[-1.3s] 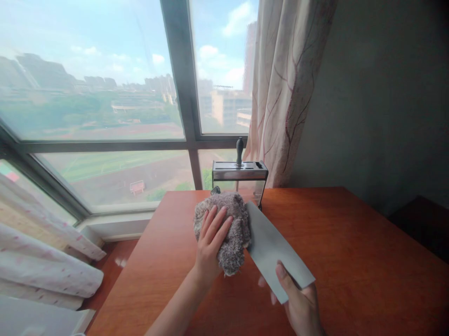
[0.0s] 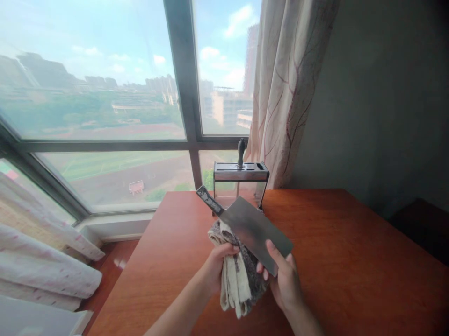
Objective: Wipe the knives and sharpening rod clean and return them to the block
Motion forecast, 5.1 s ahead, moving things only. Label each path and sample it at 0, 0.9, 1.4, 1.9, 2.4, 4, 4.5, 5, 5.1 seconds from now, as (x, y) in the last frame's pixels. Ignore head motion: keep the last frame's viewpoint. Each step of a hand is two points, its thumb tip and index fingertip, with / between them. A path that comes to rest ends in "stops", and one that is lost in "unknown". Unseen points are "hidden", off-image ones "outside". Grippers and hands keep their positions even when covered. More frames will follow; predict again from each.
steel cleaver with dark handle: (247, 224) (237, 223) (237, 232) (244, 242) (248, 235) (233, 235) (237, 223) (225, 217) (227, 215)
gray patterned towel: (237, 271) (231, 264) (220, 249) (204, 228) (209, 235) hidden (229, 255) (213, 240) (219, 241)
left hand: (237, 250)/(251, 246) (235, 244)/(247, 247) (224, 228)/(228, 229) (201, 217)/(204, 214) (198, 220)/(210, 211) unknown
right hand: (268, 242)/(263, 255) (255, 246)/(248, 255) (250, 258)/(245, 269) (262, 266)/(264, 285) (264, 262)/(262, 269) (248, 266)/(243, 276) (243, 267)/(233, 264) (269, 264)/(261, 253) (275, 237)/(267, 228)

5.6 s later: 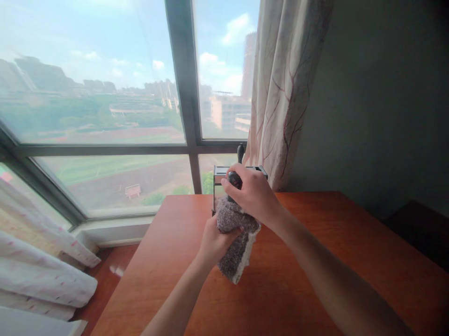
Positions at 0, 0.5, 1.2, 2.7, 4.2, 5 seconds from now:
steel cleaver with dark handle: (235, 191) (253, 194) (234, 132) (226, 172) stops
gray patterned towel: (237, 238) (237, 252) (227, 249) (227, 251) (256, 230) (258, 233)
left hand: (244, 228)/(240, 217) (247, 244)/(246, 235) (231, 231)/(231, 225) (228, 229)/(230, 226) (252, 197)/(246, 187) (246, 150)/(248, 145)
right hand: (225, 179)/(226, 178) (245, 147)/(246, 149) (217, 73)/(225, 72) (207, 145)/(215, 144) (265, 223)/(262, 216) (266, 223)/(261, 221)

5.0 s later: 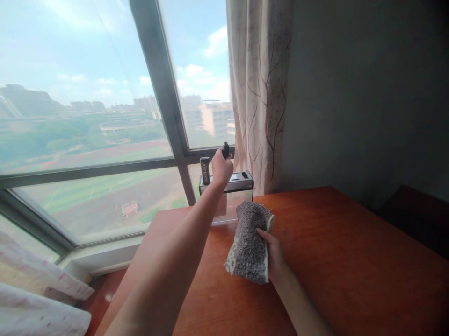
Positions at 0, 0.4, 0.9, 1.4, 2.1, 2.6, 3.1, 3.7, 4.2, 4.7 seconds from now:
gray patterned towel: (249, 243) (246, 246) (250, 242) (241, 252) (249, 267) (246, 269) (243, 272) (244, 243) (241, 258) (236, 276)
sharpening rod with dark handle: (227, 170) (225, 155) (226, 135) (243, 237) (233, 258) (236, 255) (239, 248) (234, 238) (244, 248) (236, 232)
left hand: (229, 159)/(231, 154) (228, 136)/(229, 130) (228, 104)/(227, 97) (238, 197)/(237, 191) (222, 208)/(221, 206) (226, 204)/(224, 204) (224, 201)/(221, 201) (218, 200)/(214, 201) (226, 202)/(224, 203) (234, 206)/(229, 203)

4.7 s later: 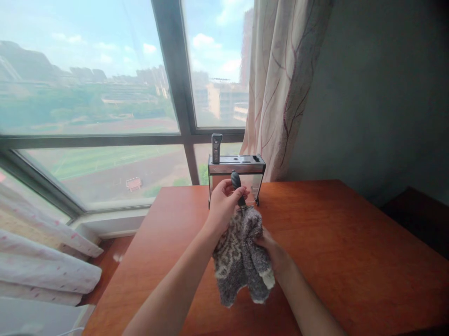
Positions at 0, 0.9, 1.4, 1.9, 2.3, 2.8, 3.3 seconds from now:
sharpening rod with dark handle: (244, 213) (244, 214) (239, 215) (246, 211) (235, 212) (235, 219) (245, 209)
left hand: (246, 187)/(239, 183) (245, 189)/(240, 182) (237, 183)/(237, 186) (249, 196)/(247, 193) (230, 181)/(230, 180) (237, 185)/(237, 187) (252, 194)/(251, 194)

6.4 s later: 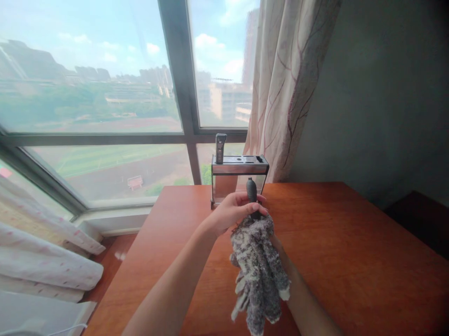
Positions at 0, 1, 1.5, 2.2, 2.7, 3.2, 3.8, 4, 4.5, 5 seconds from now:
sharpening rod with dark handle: (254, 218) (254, 215) (248, 215) (242, 215) (238, 213) (251, 211) (245, 211) (249, 212) (233, 208) (240, 212)
left hand: (262, 206)/(266, 202) (264, 209)/(261, 203) (248, 189)/(250, 187) (239, 183)/(232, 183) (229, 175)/(228, 178) (253, 201)/(253, 193) (249, 190)/(246, 183) (251, 198)/(252, 186) (229, 177)/(220, 174) (235, 182)/(234, 181)

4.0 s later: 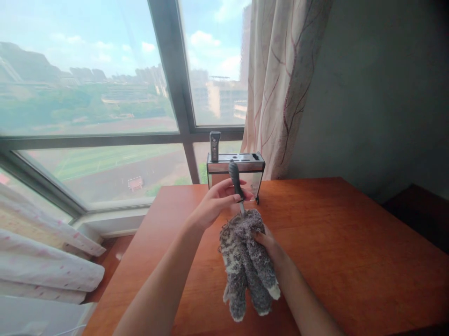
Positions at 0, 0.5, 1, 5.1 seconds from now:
gray patterned towel: (248, 259) (245, 264) (246, 264) (241, 267)
sharpening rod with dark handle: (243, 211) (227, 207) (234, 212) (229, 215)
left hand: (243, 197)/(246, 185) (222, 176)/(214, 173) (228, 182)/(228, 181) (225, 183)/(222, 176)
right hand: (251, 230)/(241, 226) (242, 241)/(234, 232) (246, 238)/(237, 230) (245, 242)/(234, 233)

